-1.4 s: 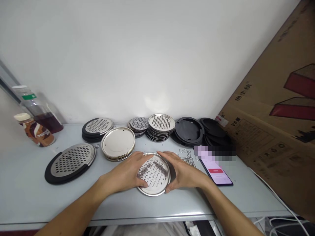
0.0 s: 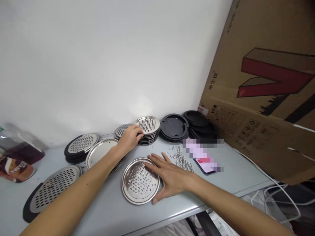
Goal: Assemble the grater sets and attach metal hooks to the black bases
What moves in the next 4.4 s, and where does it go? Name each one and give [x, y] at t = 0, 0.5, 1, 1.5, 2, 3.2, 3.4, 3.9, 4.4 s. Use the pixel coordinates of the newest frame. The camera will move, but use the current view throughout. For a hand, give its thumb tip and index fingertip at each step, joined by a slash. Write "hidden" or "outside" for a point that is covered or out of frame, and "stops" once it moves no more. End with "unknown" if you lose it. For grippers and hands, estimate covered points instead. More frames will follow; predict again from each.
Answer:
round perforated steel grater disc: [147, 125] [147, 126] [130, 138] [138, 177] [139, 178] stops
left hand: [142, 134]/[144, 134] [142, 130]/[142, 131] [113, 140]/[116, 141] [119, 173]/[123, 170] [125, 192]/[123, 164] [130, 203]/[125, 168] [130, 203]/[126, 168] [129, 205]/[130, 173] unknown
right hand: [157, 208]/[144, 162] [153, 208]/[148, 170] [152, 206]/[151, 162] [153, 200]/[154, 159] [153, 204]/[154, 160] [151, 202]/[150, 163] [152, 203]/[150, 163] [153, 201]/[149, 166] [152, 201]/[147, 170]

